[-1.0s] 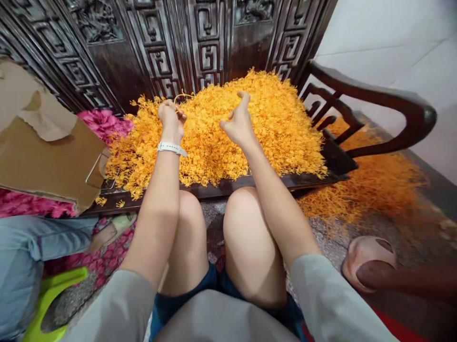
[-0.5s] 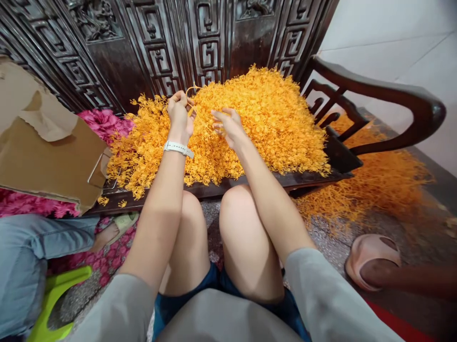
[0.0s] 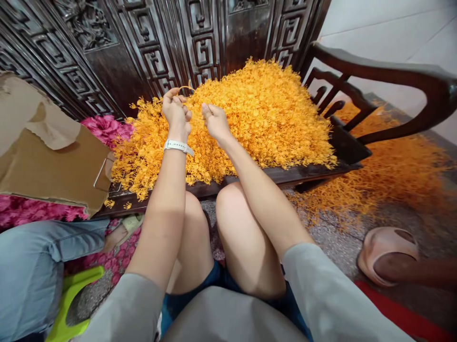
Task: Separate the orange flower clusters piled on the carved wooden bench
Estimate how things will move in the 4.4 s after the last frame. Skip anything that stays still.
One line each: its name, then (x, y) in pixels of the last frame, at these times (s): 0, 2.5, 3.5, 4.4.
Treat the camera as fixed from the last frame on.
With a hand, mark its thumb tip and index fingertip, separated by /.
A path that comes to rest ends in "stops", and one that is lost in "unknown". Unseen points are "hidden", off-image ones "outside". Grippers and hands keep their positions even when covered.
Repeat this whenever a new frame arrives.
orange plastic flower sprig: (183, 95) (200, 121) (202, 123) (178, 94)
left hand: (170, 85)/(174, 85) (209, 115)/(207, 123) (191, 91)/(190, 99) (188, 88)/(191, 94)

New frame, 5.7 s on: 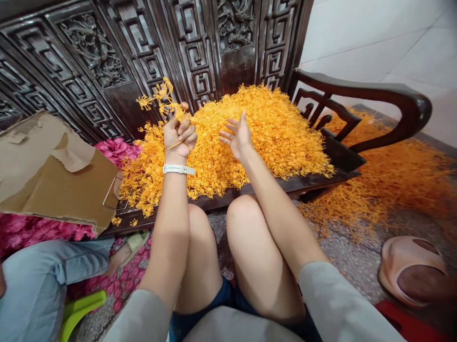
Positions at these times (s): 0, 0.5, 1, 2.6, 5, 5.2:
orange plastic flower sprig: (166, 105) (168, 117) (178, 116) (170, 116) (182, 106) (177, 112)
left hand: (175, 107)/(188, 109) (176, 117)/(177, 127) (170, 123)/(170, 132) (176, 114)/(178, 122) (182, 101)/(187, 112) (177, 106)/(180, 116)
right hand: (237, 106)/(227, 116) (220, 105)/(221, 129) (201, 123)/(208, 117) (208, 129)/(209, 122) (223, 122)/(224, 118) (223, 125)/(228, 122)

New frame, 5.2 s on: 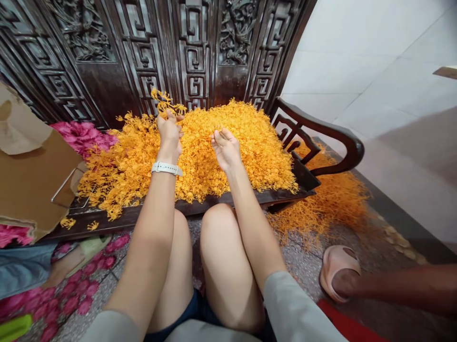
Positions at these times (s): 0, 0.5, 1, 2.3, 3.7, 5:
orange plastic flower sprig: (168, 106) (163, 108) (163, 108) (157, 111) (193, 114) (166, 117)
left hand: (169, 101)/(170, 112) (169, 113)/(169, 116) (168, 111)/(170, 116) (167, 107)/(172, 118) (203, 122)/(194, 126) (182, 127)/(176, 129)
right hand: (213, 130)/(219, 129) (216, 132)/(224, 132) (222, 129)/(222, 132) (214, 129)/(214, 128) (207, 134)/(212, 131) (185, 185)/(197, 185)

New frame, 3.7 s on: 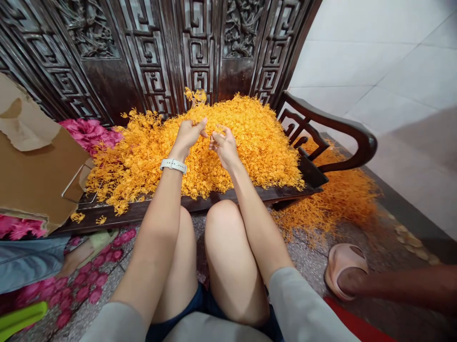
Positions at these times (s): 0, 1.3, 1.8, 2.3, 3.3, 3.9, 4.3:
orange plastic flower sprig: (198, 110) (170, 114) (157, 115) (158, 112) (159, 107) (203, 136) (191, 131)
left hand: (208, 118)/(198, 122) (186, 123)/(181, 125) (173, 117)/(173, 120) unknown
right hand: (212, 130)/(217, 127) (190, 182)/(202, 182) (256, 123)/(239, 114) (218, 126)/(221, 124) (246, 108)/(229, 110) (199, 133)/(201, 130) (191, 142)/(199, 159)

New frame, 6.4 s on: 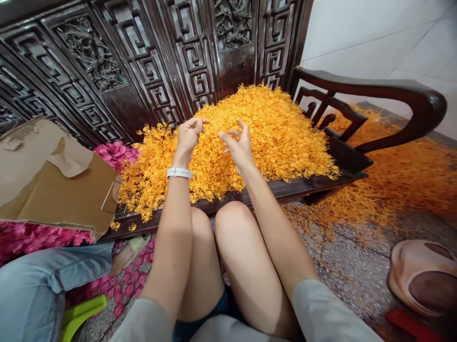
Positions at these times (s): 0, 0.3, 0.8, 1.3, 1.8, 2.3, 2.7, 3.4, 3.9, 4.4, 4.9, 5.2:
orange plastic flower sprig: (207, 126) (213, 130) (215, 133) (195, 124) (194, 136) (209, 139) (209, 138) (178, 125) (158, 118) (170, 121) (197, 108) (195, 103)
left hand: (203, 117)/(208, 126) (216, 121)/(211, 134) (219, 117)/(212, 137) (190, 107)/(196, 123) (193, 121)/(193, 133) (212, 126)/(209, 137) (211, 125)/(209, 132) (164, 114)/(178, 120) (152, 112)/(166, 116) (158, 114)/(167, 109) (185, 103)/(197, 105) (182, 102)/(196, 108)
right hand: (219, 131)/(234, 117) (207, 142)/(221, 113) (213, 138)/(216, 136) (202, 144)/(212, 156) (198, 147)/(210, 119) (203, 141)/(210, 142) (206, 139)/(213, 151) (205, 142)/(210, 139) (205, 138)/(207, 140) (247, 117)/(240, 122) (208, 134)/(209, 136) (213, 135)/(213, 142)

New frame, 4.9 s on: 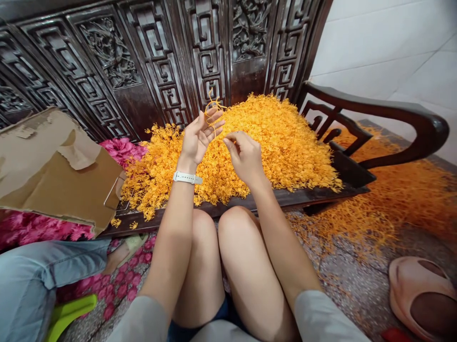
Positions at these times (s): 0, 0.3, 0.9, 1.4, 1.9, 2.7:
orange plastic flower sprig: (214, 113) (212, 108) (238, 93) (247, 196) hidden hidden
left hand: (202, 107)/(214, 110) (200, 106)/(212, 113) (169, 130)/(173, 138) (174, 134)/(175, 139) (175, 138)/(176, 141) (211, 165)/(211, 165)
right hand: (224, 139)/(223, 140) (227, 140)/(226, 147) (257, 119)/(247, 139) (221, 156)/(234, 174) (328, 116)/(319, 95) (227, 156)/(228, 157)

